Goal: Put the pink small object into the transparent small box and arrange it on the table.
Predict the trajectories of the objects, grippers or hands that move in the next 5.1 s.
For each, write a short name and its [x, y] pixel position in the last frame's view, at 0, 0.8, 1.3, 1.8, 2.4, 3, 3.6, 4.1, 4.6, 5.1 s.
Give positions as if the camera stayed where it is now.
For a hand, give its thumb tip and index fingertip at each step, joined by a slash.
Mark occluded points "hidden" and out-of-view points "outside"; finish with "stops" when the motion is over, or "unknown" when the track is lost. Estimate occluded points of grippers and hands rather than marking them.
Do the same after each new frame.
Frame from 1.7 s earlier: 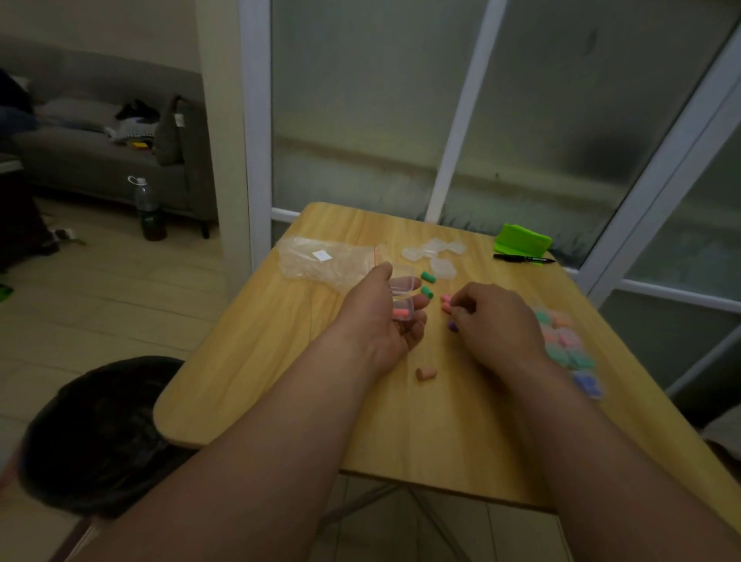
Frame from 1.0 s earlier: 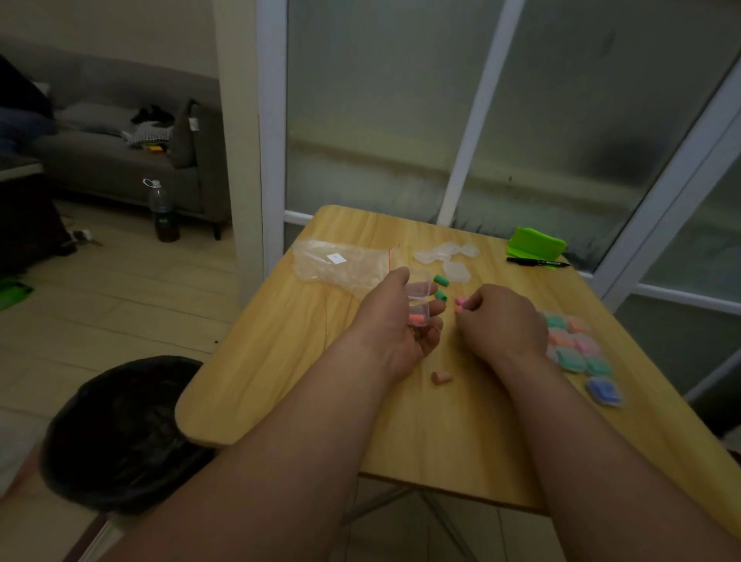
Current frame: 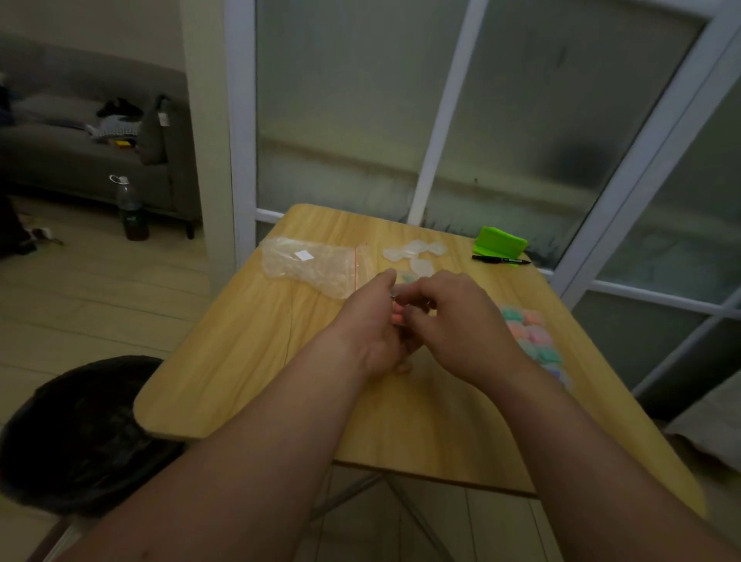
transparent small box: [397, 313] [406, 309] [428, 318] [489, 332] [537, 358] [521, 368] [531, 380] hidden hidden hidden
pink earplug: [396, 319] [405, 314] hidden hidden [537, 360] [534, 372] [531, 384] hidden hidden hidden
pink earplug: [398, 308] [406, 310] hidden hidden [538, 355] [534, 366] [530, 376] hidden hidden hidden
transparent small box: [393, 254] [393, 254] [393, 254] [393, 254] [393, 254] [393, 254] [393, 254] [387, 253] [416, 247] [433, 318]
left hand: [395, 279]/[426, 294] [413, 282]/[439, 300] [433, 314]/[447, 306] [488, 336]/[512, 333] [469, 302]/[481, 303] [431, 271]/[436, 272] [360, 208]/[373, 211] [348, 218]/[364, 222] [387, 257]/[394, 260] [435, 313]/[441, 303]
right hand: [407, 307]/[391, 293] [402, 315]/[411, 300] [424, 329]/[437, 287] [487, 343]/[487, 322] [538, 366]/[539, 344] [520, 368]/[530, 343] [454, 274]/[451, 265] [386, 251]/[384, 244] [412, 251]/[415, 238] [430, 319]/[432, 299]

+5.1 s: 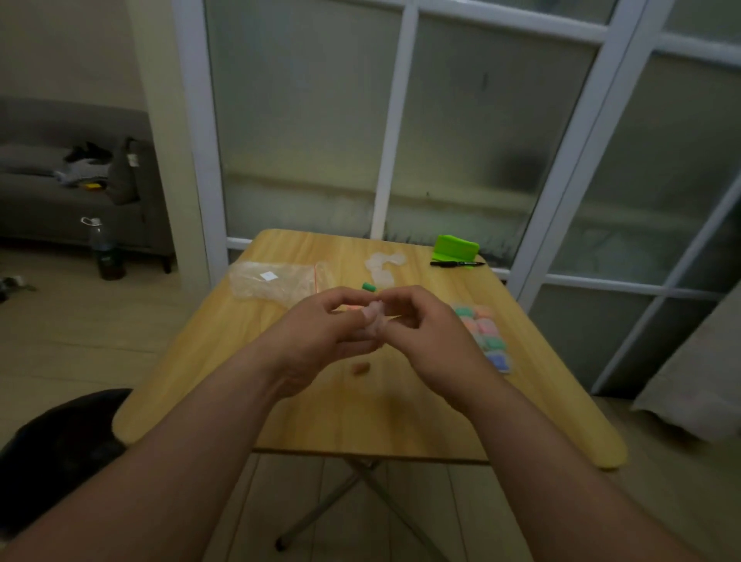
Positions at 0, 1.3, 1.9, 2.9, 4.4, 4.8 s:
transparent small box: [373, 316] [390, 319] [383, 320] [310, 310] [339, 318] [334, 307]
peach-pink earplug: [361, 369] [361, 369] [361, 369] [361, 369] [346, 326] [342, 315]
left hand: [377, 313]/[384, 304] [396, 320]/[398, 307] [376, 319]/[388, 306] [304, 284]/[334, 296] [336, 290]/[365, 300] [331, 280]/[357, 288]
right hand: [375, 318]/[377, 301] [395, 309]/[393, 310] [395, 314]/[395, 313] [375, 349]/[368, 337] [415, 302]/[403, 304] [399, 296]/[389, 288]

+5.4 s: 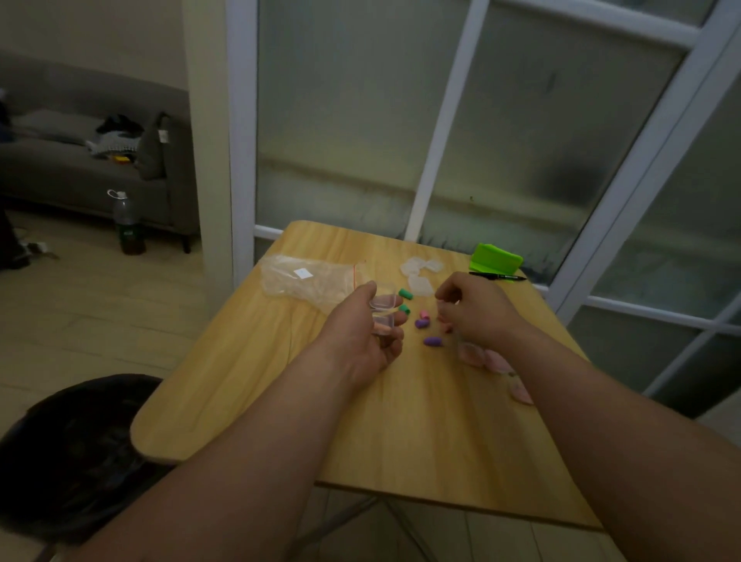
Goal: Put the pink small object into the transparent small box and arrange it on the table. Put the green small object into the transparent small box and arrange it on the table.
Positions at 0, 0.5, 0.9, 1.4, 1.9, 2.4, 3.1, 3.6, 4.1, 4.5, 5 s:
transparent small box: [384, 321] [409, 333] [413, 339] [420, 343] [427, 342] [460, 354] [561, 373] [505, 382] stops
peach-pink earplug: [383, 329] [406, 340] [411, 347] [417, 350] [422, 345] [477, 357] [556, 375] [537, 379] [518, 382] [503, 385] [503, 385]
peach-pink earplug: [441, 301] [422, 324] [415, 337] [420, 340] [426, 339] [481, 351] [558, 367] [537, 372] [516, 375] [501, 378] [501, 378]
left hand: [376, 288]/[404, 303] [404, 298]/[430, 311] [411, 303]/[435, 320] [412, 300]/[442, 322] [433, 332]/[451, 335] [459, 361]/[478, 347] [481, 327]/[482, 331] [456, 322]/[463, 327] [409, 281]/[415, 279] [370, 246]/[378, 246] [362, 249]/[370, 249]
right hand: [446, 305]/[440, 298] [422, 327]/[428, 326] [422, 336]/[421, 327] [454, 315]/[441, 297] [419, 347]/[433, 326] [469, 356]/[470, 317] [548, 383]/[550, 352] [496, 383]/[492, 359] [491, 344]/[487, 328] [429, 279]/[433, 266] [402, 265]/[405, 260]

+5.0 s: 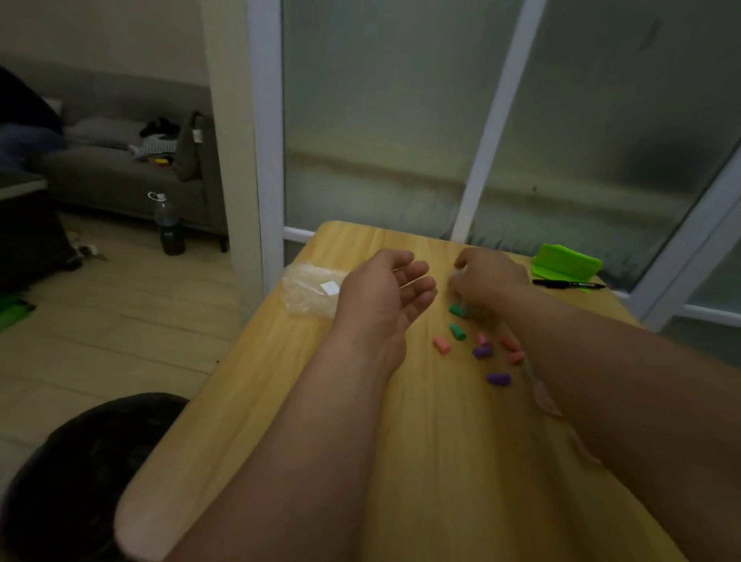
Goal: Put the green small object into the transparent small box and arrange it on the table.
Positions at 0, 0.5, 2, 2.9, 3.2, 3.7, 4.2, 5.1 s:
transparent small box: [459, 275] [533, 311] [530, 420] [530, 432] [439, 384] [438, 381] [471, 391] [428, 364]
purple earplug: [499, 379] [499, 379] [499, 379] [499, 379] [499, 379] [498, 364] [470, 399] [427, 370]
left hand: [408, 263]/[418, 262] [480, 324]/[485, 328] [530, 439]/[526, 385] [534, 454]/[550, 441] [426, 329]/[470, 362] [420, 326]/[460, 360] [466, 331]/[502, 363] [409, 310]/[453, 337]
right hand: [453, 274]/[455, 267] [524, 307]/[527, 285] [529, 399]/[521, 389] [523, 378]/[503, 377] [533, 356]/[522, 351] [500, 364]/[500, 361] [478, 394]/[475, 391] [497, 353]/[479, 341]

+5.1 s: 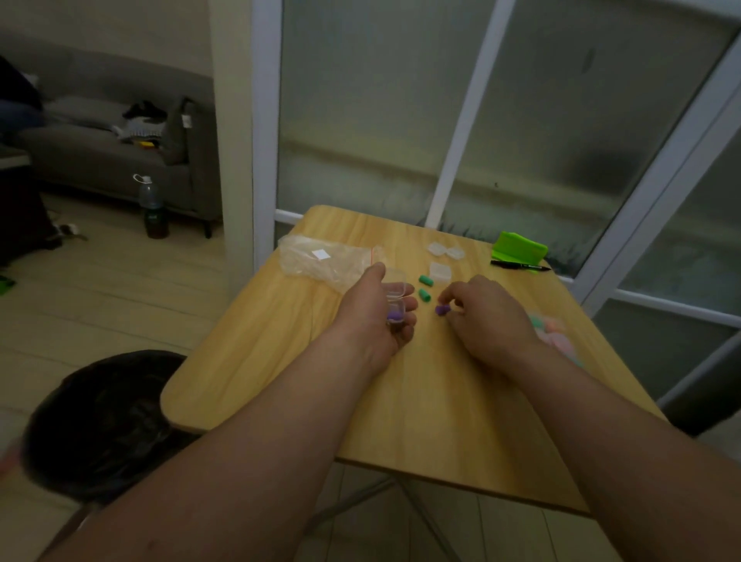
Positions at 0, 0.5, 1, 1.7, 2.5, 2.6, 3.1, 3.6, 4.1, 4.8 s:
transparent small box: [396, 309] [402, 313] [427, 333] [436, 331] [442, 331] [444, 333] [494, 345] [499, 358] [489, 367] [490, 367]
purple earplug: [395, 315] [402, 322] [426, 340] [435, 339] [439, 337] [441, 338] [470, 350] [499, 361] [494, 365] [489, 370]
purple earplug: [442, 309] [448, 286] [432, 330] [434, 330] [442, 331] [444, 332] [471, 344] [499, 356] [496, 359] [491, 363]
left hand: [383, 268]/[416, 291] [392, 273]/[422, 298] [427, 287]/[453, 309] [437, 290]/[461, 312] [450, 333]/[455, 321] [449, 336]/[452, 321] [498, 343]/[513, 338] [451, 311]/[460, 314] [431, 288]/[439, 289] [365, 219]/[391, 230]
right hand: [451, 308]/[438, 300] [451, 285]/[448, 284] [440, 321]/[426, 312] [469, 312]/[461, 277] [452, 335]/[467, 285] [460, 334]/[472, 292] [483, 348]/[478, 312] [492, 363]/[488, 334] [482, 349]/[481, 324] [454, 271]/[447, 255]

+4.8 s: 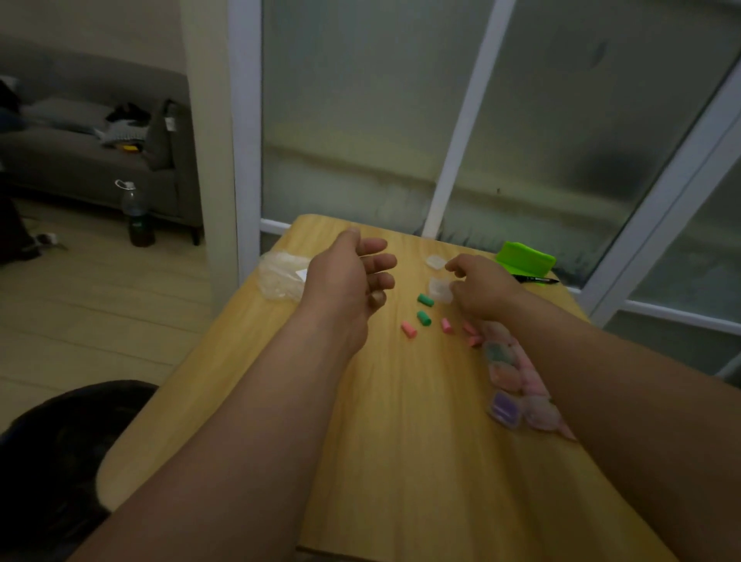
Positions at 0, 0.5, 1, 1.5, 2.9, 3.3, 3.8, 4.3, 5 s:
transparent small box: [435, 262] [431, 262] [434, 285] [464, 381] [454, 399] [387, 359] [381, 349] [392, 346] [411, 354]
green earplug: [424, 317] [424, 317] [424, 317] [424, 317] [424, 317] [424, 317] [430, 312] [437, 304] [407, 363]
left hand: [356, 236]/[385, 248] [349, 227]/[377, 239] [429, 283]/[426, 276] [469, 379]/[475, 353] [462, 345]/[493, 379] [380, 318]/[418, 338] [375, 310]/[407, 328] [385, 312]/[416, 325] [415, 315]/[436, 328]
right hand: [457, 287]/[448, 268] [431, 266]/[418, 256] [433, 272]/[440, 268] [461, 366]/[452, 365] [467, 347]/[454, 337] [511, 296]/[501, 301] [423, 314]/[435, 318] [445, 309]/[445, 306] [417, 358]/[407, 355]

